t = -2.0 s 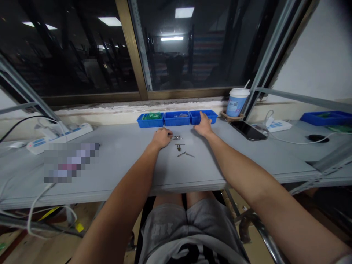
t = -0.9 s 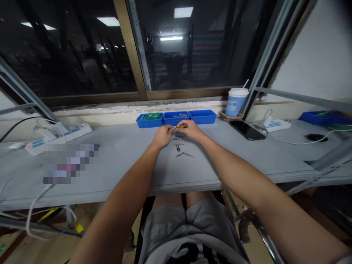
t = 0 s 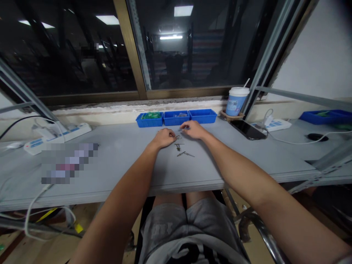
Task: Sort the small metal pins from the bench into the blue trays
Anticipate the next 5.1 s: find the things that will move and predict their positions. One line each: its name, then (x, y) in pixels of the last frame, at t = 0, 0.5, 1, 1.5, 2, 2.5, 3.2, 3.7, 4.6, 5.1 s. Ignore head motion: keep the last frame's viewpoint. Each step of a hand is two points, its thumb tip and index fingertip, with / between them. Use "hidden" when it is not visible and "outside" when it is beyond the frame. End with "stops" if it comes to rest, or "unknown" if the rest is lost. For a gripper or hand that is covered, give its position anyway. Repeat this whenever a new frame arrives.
small metal pin: (177, 136) (178, 137) (177, 129) (176, 127) hidden hidden hidden hidden hidden hidden
small metal pin: hidden hidden hidden hidden (177, 138) (177, 137) (177, 128) (176, 127) hidden hidden
small metal pin: hidden hidden hidden hidden hidden (173, 141) (173, 141) (173, 141) (175, 136) (176, 133)
left hand: (175, 138)/(176, 138) (174, 139)/(176, 139) (176, 131)/(177, 131) (175, 129)/(176, 132) (169, 134)/(174, 134) (168, 135)/(175, 134) (175, 130)/(177, 130) (175, 127)/(175, 131) (177, 140)/(171, 142) (176, 134)/(174, 137)
right hand: (184, 131)/(180, 128) (181, 137)/(180, 139) (178, 124)/(182, 132) (177, 126)/(179, 127) (197, 125)/(198, 115) (179, 138)/(178, 138) (179, 124)/(182, 133) (176, 123)/(180, 127) (192, 126)/(193, 115) (176, 135)/(175, 137)

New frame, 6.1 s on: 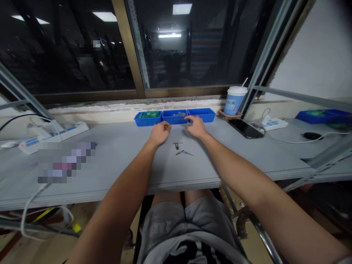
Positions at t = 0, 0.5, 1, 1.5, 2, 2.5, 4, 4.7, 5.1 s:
small metal pin: (178, 143) (179, 143) (175, 132) (175, 129) (175, 127) hidden hidden hidden hidden
small metal pin: hidden hidden (178, 146) (178, 146) (178, 146) (178, 146) (175, 135) stops
left hand: (170, 127)/(171, 129) (176, 144)/(177, 143) (173, 132)/(172, 137) (172, 126)/(171, 132) (172, 127)/(172, 133) (170, 131)/(174, 128) (170, 135)/(174, 137) (173, 141)/(176, 139) (175, 138)/(176, 138)
right hand: (187, 127)/(183, 120) (193, 129)/(195, 114) (179, 131)/(179, 128) (177, 129)/(179, 131) (177, 130)/(178, 127) (195, 121)/(192, 116) (174, 136)/(177, 138) (172, 137)/(177, 140) (171, 132)/(176, 138)

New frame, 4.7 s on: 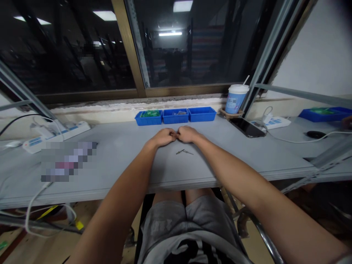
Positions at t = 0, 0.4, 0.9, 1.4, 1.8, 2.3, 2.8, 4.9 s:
small metal pin: (175, 135) (174, 133) (174, 127) (174, 124) hidden hidden hidden hidden
left hand: (173, 140)/(177, 138) (175, 137)/(176, 137) (175, 128)/(175, 131) (171, 122)/(171, 132) (169, 129)/(171, 130) (171, 132)/(175, 132) (173, 133)/(174, 135) (185, 154)/(187, 148)
right hand: (172, 136)/(178, 139) (171, 131)/(177, 137) (173, 121)/(177, 132) (175, 122)/(178, 125) (195, 123)/(196, 112) (193, 124)/(194, 112) (177, 132)/(177, 130) (192, 123)/(192, 113)

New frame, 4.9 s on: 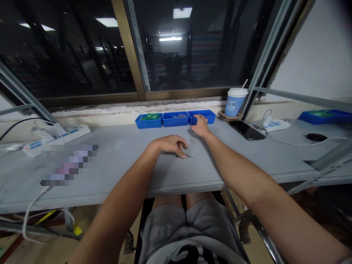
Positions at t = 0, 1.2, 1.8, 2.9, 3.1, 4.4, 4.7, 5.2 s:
small metal pin: (189, 156) (177, 137) (175, 129) hidden hidden hidden hidden hidden
small metal pin: (180, 155) (173, 141) (172, 140) (173, 140) (173, 141) (174, 136) (176, 136) (176, 127)
left hand: (185, 158)/(187, 151) (171, 139)/(175, 141) (173, 130)/(173, 134) (172, 134)/(172, 137) (173, 134)/(173, 137) (173, 138)/(171, 133) (175, 138)/(176, 136) (176, 130)/(177, 132)
right hand: (192, 126)/(192, 116) (180, 138)/(179, 140) (177, 132)/(178, 132) (196, 122)/(199, 113) (209, 119)/(215, 110) (175, 139)/(175, 136) (177, 137)/(178, 139) (177, 125)/(178, 126)

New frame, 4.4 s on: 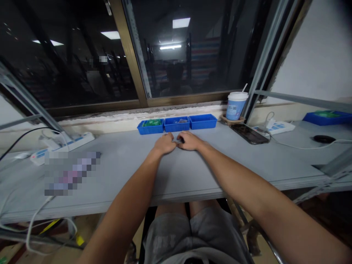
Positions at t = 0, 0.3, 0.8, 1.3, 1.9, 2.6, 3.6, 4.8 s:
small metal pin: (177, 142) (178, 141) (178, 133) (177, 133) hidden hidden hidden hidden
left hand: (175, 143)/(173, 139) (177, 144)/(178, 141) (178, 136)/(179, 137) (175, 133)/(176, 137) (174, 136)/(173, 132) (175, 140)/(173, 137) (179, 143)/(172, 139) (162, 134)/(160, 127)
right hand: (178, 145)/(177, 141) (179, 142)/(180, 144) (178, 131)/(179, 132) (177, 132)/(180, 135) (194, 133)/(195, 119) (192, 129)/(190, 126) (189, 141)/(188, 141) (188, 141)/(188, 141)

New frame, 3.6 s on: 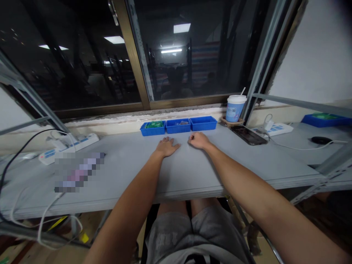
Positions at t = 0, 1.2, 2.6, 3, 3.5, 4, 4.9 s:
blue plastic tray: (153, 128) (153, 128) (179, 138) (180, 136) (182, 132) (181, 128) (183, 123)
pile of small green pieces: (155, 125) (154, 124) (179, 134) (180, 133) (181, 133) (183, 137) (184, 143)
left hand: (180, 144)/(174, 140) (164, 135)/(162, 129) (166, 128)/(164, 127) (169, 133)/(168, 134) (171, 138)/(169, 133) (171, 132)/(168, 131) (171, 130)/(168, 129)
right hand: (190, 142)/(189, 142) (190, 142)/(189, 142) (187, 129)/(191, 134) (187, 130)/(193, 129) (189, 133)/(195, 125) (192, 125)/(196, 125) (194, 120)/(200, 122)

